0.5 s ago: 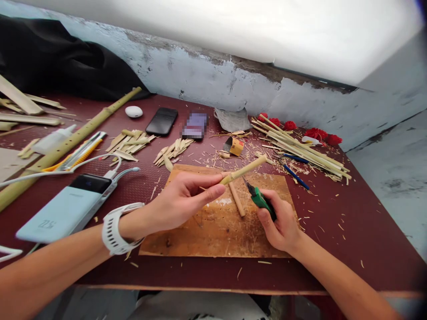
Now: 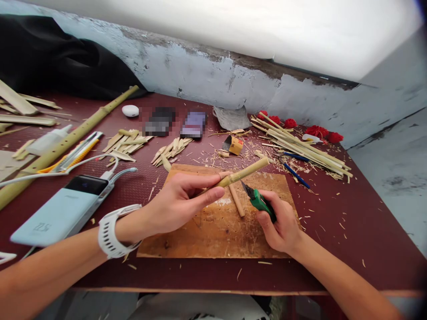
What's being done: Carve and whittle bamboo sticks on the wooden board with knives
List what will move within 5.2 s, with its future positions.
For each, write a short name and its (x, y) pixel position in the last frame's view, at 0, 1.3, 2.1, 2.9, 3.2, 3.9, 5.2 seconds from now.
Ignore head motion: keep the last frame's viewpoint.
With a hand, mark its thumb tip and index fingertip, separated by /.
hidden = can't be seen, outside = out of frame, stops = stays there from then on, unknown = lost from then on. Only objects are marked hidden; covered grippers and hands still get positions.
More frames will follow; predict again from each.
left hand: (225, 191)/(236, 179) (227, 192)/(235, 182) (228, 194)/(235, 183) (226, 189)/(237, 187) (228, 191)/(235, 180) (229, 194)/(237, 182) (228, 197)/(238, 188)
right hand: (258, 214)/(254, 199) (257, 212)/(253, 198) (256, 210)/(253, 197) (258, 205)/(254, 194) (259, 212)/(255, 197) stops

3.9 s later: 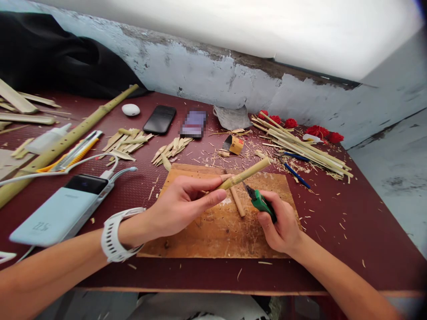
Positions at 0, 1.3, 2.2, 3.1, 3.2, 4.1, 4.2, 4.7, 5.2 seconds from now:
left hand: (230, 195)/(238, 182) (229, 197)/(239, 188) (230, 198)/(240, 193) (230, 197)/(241, 188) (230, 197)/(241, 188) (232, 201)/(239, 192) (234, 202)/(239, 192) (230, 198)/(223, 212) (232, 197)/(211, 212)

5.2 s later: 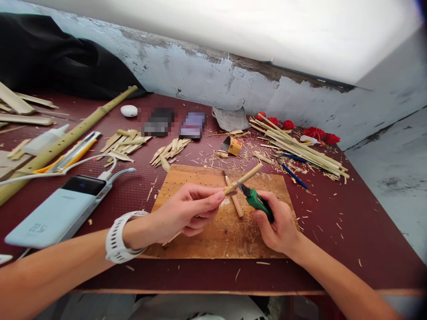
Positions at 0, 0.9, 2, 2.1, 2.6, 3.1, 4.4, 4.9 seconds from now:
left hand: (230, 197)/(209, 213) (230, 199)/(239, 197) (226, 192)/(224, 209) (226, 191)/(219, 210) (227, 194)/(234, 202) (227, 196)/(241, 195) (225, 199)/(233, 211) (218, 201)/(221, 203)

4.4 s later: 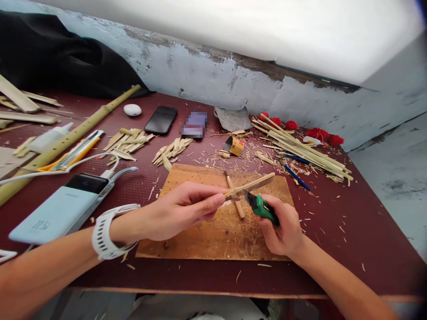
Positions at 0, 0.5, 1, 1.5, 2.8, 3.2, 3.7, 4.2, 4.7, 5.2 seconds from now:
split bamboo stick: (228, 195) (225, 194) (226, 192) (228, 189) (230, 191) (231, 184) (228, 181) (227, 185) (222, 181) (224, 182)
green utility knife: (264, 208) (261, 208) (259, 209) (259, 207) (260, 204) (260, 202) (258, 199) (256, 197) (258, 196) (261, 198)
left hand: (227, 200)/(235, 213) (220, 202)/(223, 204) (214, 202)/(226, 190) (220, 200)/(229, 177) (225, 201)/(236, 199) (210, 199)/(230, 184) (206, 196)/(228, 181) (223, 194)/(228, 204) (222, 191)/(226, 199) (226, 188)/(235, 182)
right hand: (260, 221)/(256, 205) (258, 219)/(254, 206) (256, 220)/(252, 203) (257, 219)/(253, 202) (258, 216)/(255, 200) (256, 212)/(253, 199) (256, 209)/(252, 197) (254, 206)/(253, 195) (254, 205)/(253, 193) (256, 208)/(254, 197)

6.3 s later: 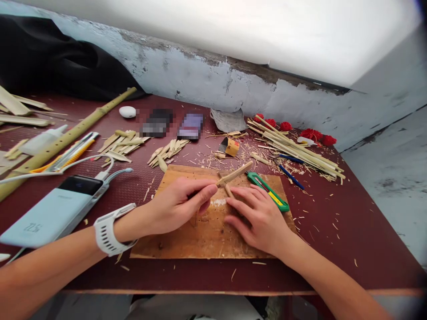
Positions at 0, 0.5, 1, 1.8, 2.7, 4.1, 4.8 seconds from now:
split bamboo stick: (220, 183) (208, 173) (196, 191) (212, 197) (212, 197) (211, 198) (192, 196)
wooden-handled carving knife: (231, 196) (248, 194) (239, 198) (235, 198) (235, 206) (232, 206) (244, 198)
left hand: (217, 189)/(206, 210) (207, 181)/(208, 172) (213, 193)/(215, 194) (213, 200)/(221, 200) (214, 200)/(214, 204) (212, 199)/(217, 202) (209, 195)/(211, 200)
right hand: (231, 217)/(227, 202) (249, 200)/(246, 192) (242, 206)/(231, 187) (242, 208)/(230, 189) (242, 217)/(227, 197) (240, 217)/(226, 196) (244, 202)/(246, 194)

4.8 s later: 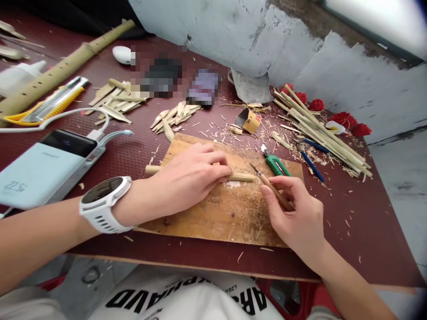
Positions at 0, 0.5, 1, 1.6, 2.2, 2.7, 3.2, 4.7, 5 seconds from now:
split bamboo stick: (204, 174) (232, 176) (232, 174) (233, 173) (234, 174) stops
wooden-handled carving knife: (274, 189) (269, 191) (261, 198) (261, 202) (261, 201) (263, 203) (259, 201) (259, 206) (260, 206)
left hand: (224, 177)/(225, 181) (232, 200)/(240, 192) (233, 216)/(241, 189) (230, 213)/(242, 191) (230, 214)/(243, 191) (230, 215)/(244, 192) (231, 214)/(241, 194) (230, 214)/(246, 191) (230, 214)/(246, 189)
right hand: (264, 189)/(268, 181) (269, 194)/(256, 180) (260, 203)/(240, 192) (261, 204)/(242, 193) (261, 203)/(242, 193) (265, 205)/(245, 195) (262, 205)/(241, 194) (261, 212)/(242, 196) (261, 212)/(242, 197)

